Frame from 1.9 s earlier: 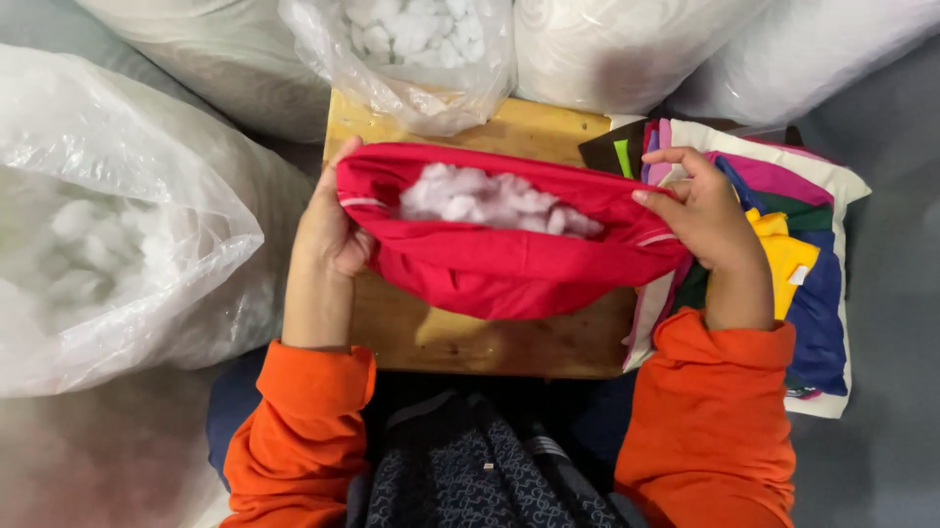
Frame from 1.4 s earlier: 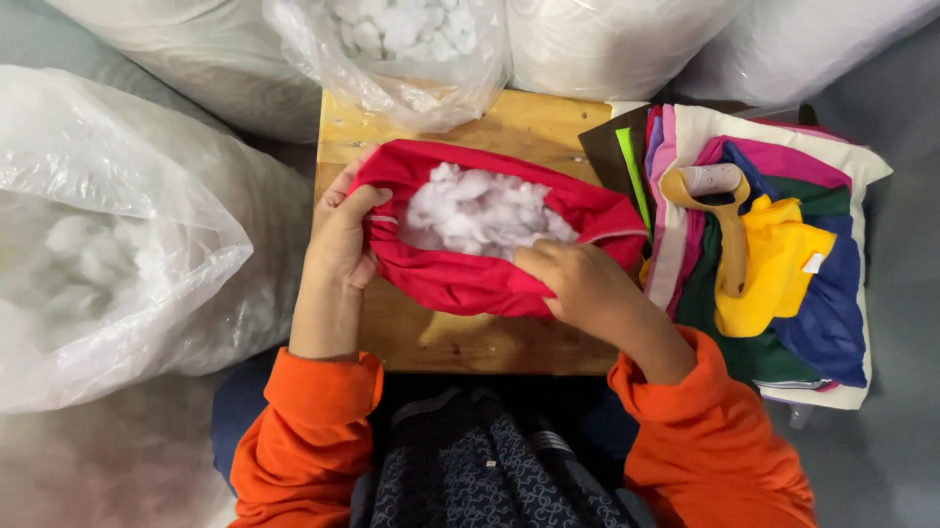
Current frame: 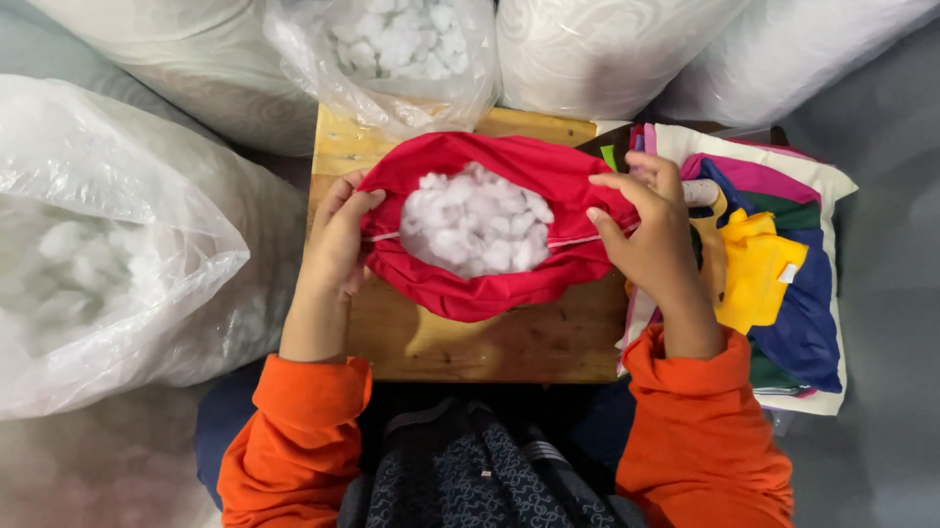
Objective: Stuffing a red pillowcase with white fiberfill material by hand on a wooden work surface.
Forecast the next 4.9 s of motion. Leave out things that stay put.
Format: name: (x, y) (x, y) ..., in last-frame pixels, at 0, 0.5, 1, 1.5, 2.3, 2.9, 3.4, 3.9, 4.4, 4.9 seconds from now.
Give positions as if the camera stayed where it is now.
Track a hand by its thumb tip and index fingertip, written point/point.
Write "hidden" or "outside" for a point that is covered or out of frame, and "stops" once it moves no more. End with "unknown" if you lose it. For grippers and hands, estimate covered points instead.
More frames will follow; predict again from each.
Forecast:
red pillowcase: (492, 227) (477, 255) (494, 275) (489, 277) (485, 259) (455, 247) (419, 258) stops
large open plastic bag of fiberfill: (129, 252) (129, 252) (129, 252) (129, 252) (129, 252) (129, 252) (129, 252) (14, 238) (142, 237) (154, 230)
left hand: (378, 196)/(377, 178) (434, 253)/(445, 224) (454, 290)/(476, 212) (455, 253)/(473, 234) (433, 282)/(450, 253) (400, 271)/(417, 216) outside outside (16, 363)/outside outside
right hand: (594, 210)/(593, 177) (530, 305)/(523, 257) (537, 302)/(519, 221) (520, 328)/(502, 307) (531, 280)/(537, 216) (505, 262)/(492, 221) (220, 238)/(185, 180) (178, 153)/(162, 158) (343, 187)/(318, 137) (206, 336)/(179, 305)

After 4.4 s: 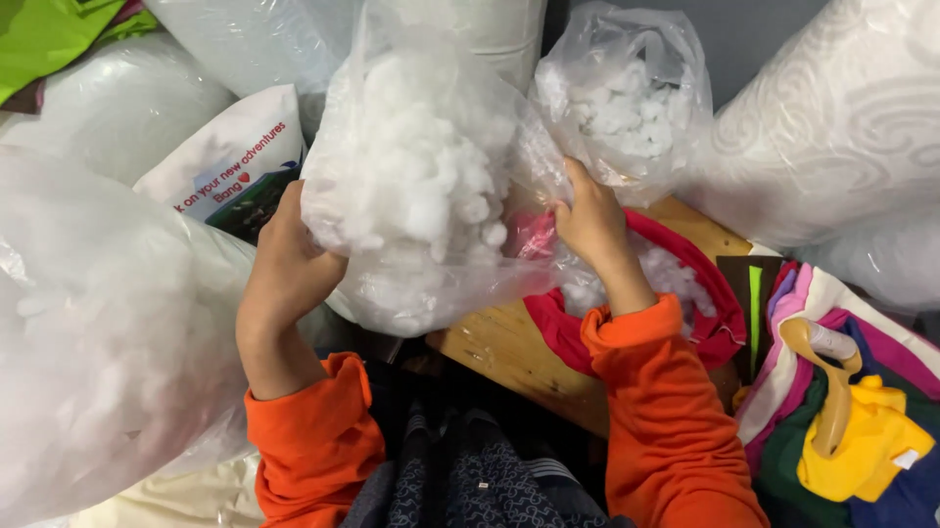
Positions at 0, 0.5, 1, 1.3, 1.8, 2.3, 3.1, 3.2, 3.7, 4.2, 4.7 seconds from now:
red pillowcase: (658, 290) (658, 290) (658, 290) (658, 290) (658, 290) (658, 290) (631, 299) (624, 307) (715, 325) stops
large open plastic bag of fiberfill: (426, 183) (415, 181) (414, 183) (401, 180) (403, 179) (400, 173) (400, 173) (400, 173) (400, 173) (337, 187) (419, 190)
handful of white fiberfill: hidden hidden hidden hidden (472, 196) (520, 200) (754, 332) (702, 320) (685, 325) (654, 314) (728, 312)
left hand: (346, 235)/(333, 191) (393, 270)/(313, 174) (458, 232)/(450, 188) (495, 321)/(457, 187) (451, 268)/(479, 190) (526, 244)/(477, 147) (598, 324)/(631, 258) (614, 334)/(631, 281) (575, 208)/(550, 158) (513, 205)/(516, 182) (728, 325)/(732, 219)
right hand: (558, 207)/(559, 163) (412, 276)/(404, 243) (493, 275)/(484, 241) (475, 266)/(458, 168) (488, 209)/(474, 189) (537, 243)/(545, 164) (721, 328)/(728, 244) (719, 331)/(728, 264) (670, 314)/(681, 257) (680, 340)/(699, 283) (644, 327)/(681, 263)

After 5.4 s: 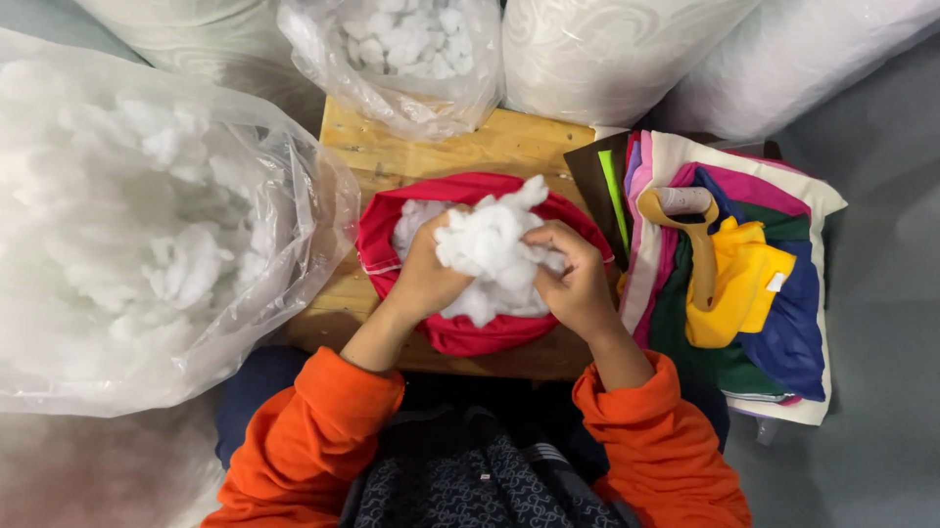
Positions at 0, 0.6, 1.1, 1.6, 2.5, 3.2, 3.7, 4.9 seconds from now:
handful of white fiberfill: (493, 243) (427, 239) (445, 223) (483, 257) (439, 215) (381, 195) (423, 209) (451, 226)
left hand: (497, 255)/(487, 229) (467, 230)/(439, 202) (456, 214)/(430, 190) (477, 227)/(442, 193) (455, 191)/(424, 166) (405, 180)/(392, 156) (419, 193)/(434, 180) (466, 228)/(452, 212)
right hand: (532, 261)/(522, 243) (494, 294)/(490, 256) (502, 250)/(512, 195) (506, 266)/(506, 261) (503, 278)/(499, 266) (555, 217)/(553, 217) (448, 285)/(457, 250) (472, 294)/(488, 238)

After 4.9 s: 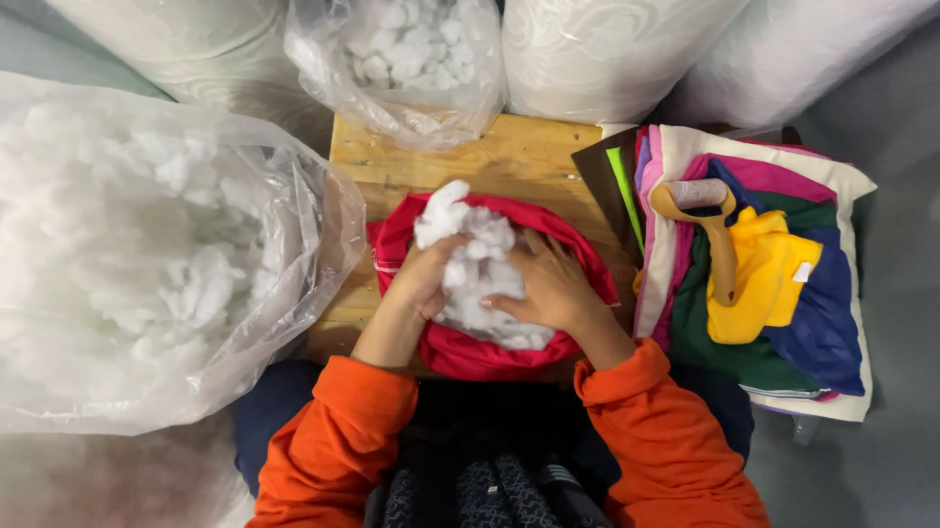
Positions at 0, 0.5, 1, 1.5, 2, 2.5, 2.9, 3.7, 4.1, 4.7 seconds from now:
handful of white fiberfill: (461, 238) (454, 244) (463, 237) (414, 216) (433, 221) (479, 240) (371, 202) (513, 283) (403, 220) (489, 259)
left hand: (475, 239)/(461, 224) (471, 240)/(458, 227) (500, 237)/(480, 217) (456, 221)/(447, 195) (461, 220)/(476, 206) (498, 250)/(488, 212) (448, 243)/(437, 205) (538, 317)/(534, 245) (429, 213)/(417, 193) (513, 266)/(507, 219)
right hand: (484, 305)/(498, 248) (501, 319)/(490, 294) (521, 282)/(542, 222) (520, 273)/(518, 261) (514, 283)/(508, 268) (488, 299)/(498, 268) (584, 264)/(585, 253) (522, 282)/(521, 264) (564, 253)/(555, 240) (495, 294)/(524, 236)

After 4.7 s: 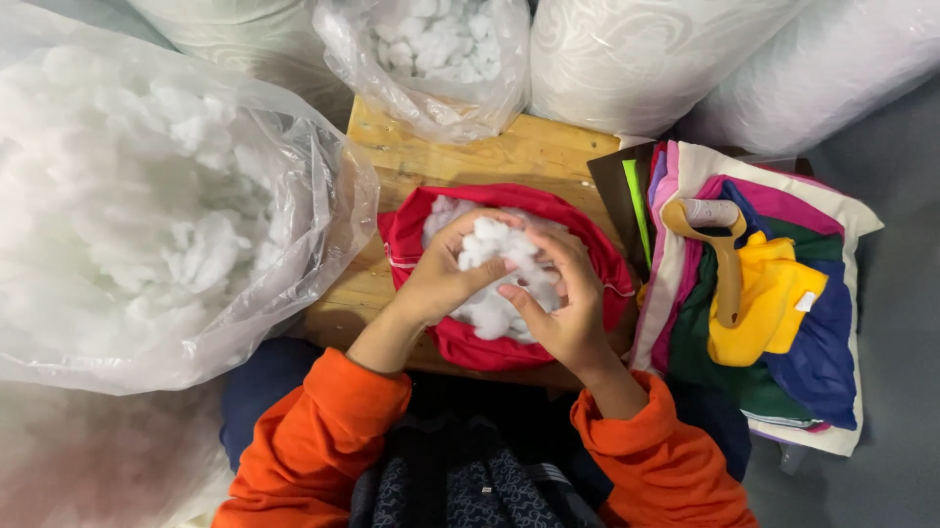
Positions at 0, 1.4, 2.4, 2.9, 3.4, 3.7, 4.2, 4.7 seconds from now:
red pillowcase: (507, 276) (507, 276) (507, 276) (513, 271) (515, 266) (516, 270) (525, 262) (511, 255)
left hand: (521, 258)/(519, 211) (457, 270)/(471, 250) (525, 283)/(527, 201) (489, 271)/(486, 204) (474, 268)/(492, 248) (464, 242)/(482, 204) (480, 298)/(504, 240) (429, 234)/(415, 235)
right hand: (499, 285)/(535, 229) (539, 285)/(538, 263) (560, 270)/(551, 237) (543, 311)/(526, 286) (501, 283)/(494, 263) (533, 268)/(529, 234) (540, 269)/(537, 223) (597, 257)/(605, 238)

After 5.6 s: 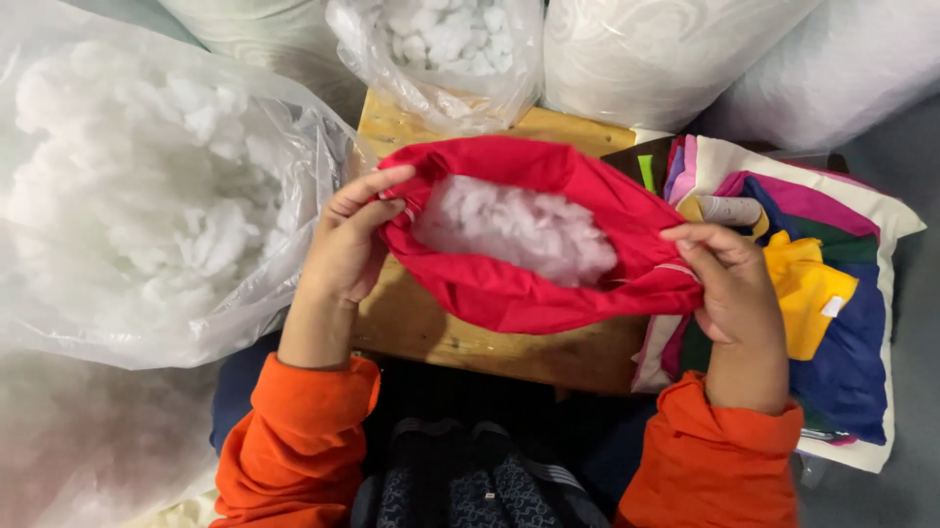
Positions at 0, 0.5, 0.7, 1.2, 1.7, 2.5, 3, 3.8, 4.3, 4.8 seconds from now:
red pillowcase: (532, 235) (543, 249) (523, 279) stops
large open plastic bag of fiberfill: (164, 188) (164, 188) (164, 188) (198, 179) (192, 175) (241, 214) (211, 214) (269, 198) (280, 223) (272, 217)
left hand: (403, 207)/(404, 170) (412, 236)/(439, 197) (349, 223)/(357, 190) (90, 165)/(97, 136) (160, 134)/(209, 49) (245, 184)/(221, 115) (102, 226)/outside (140, 225)/(109, 139) (66, 206)/(27, 161) (88, 207)/(32, 115)
right hand: (678, 241)/(669, 233) (678, 243)/(670, 234) (667, 235)/(664, 216) (272, 286)/(258, 264) (315, 206)/(298, 130) (367, 196)/(337, 164) (219, 334)/(202, 313) (235, 243)/(202, 209) (345, 129)/(335, 142) (345, 160)/(333, 132)

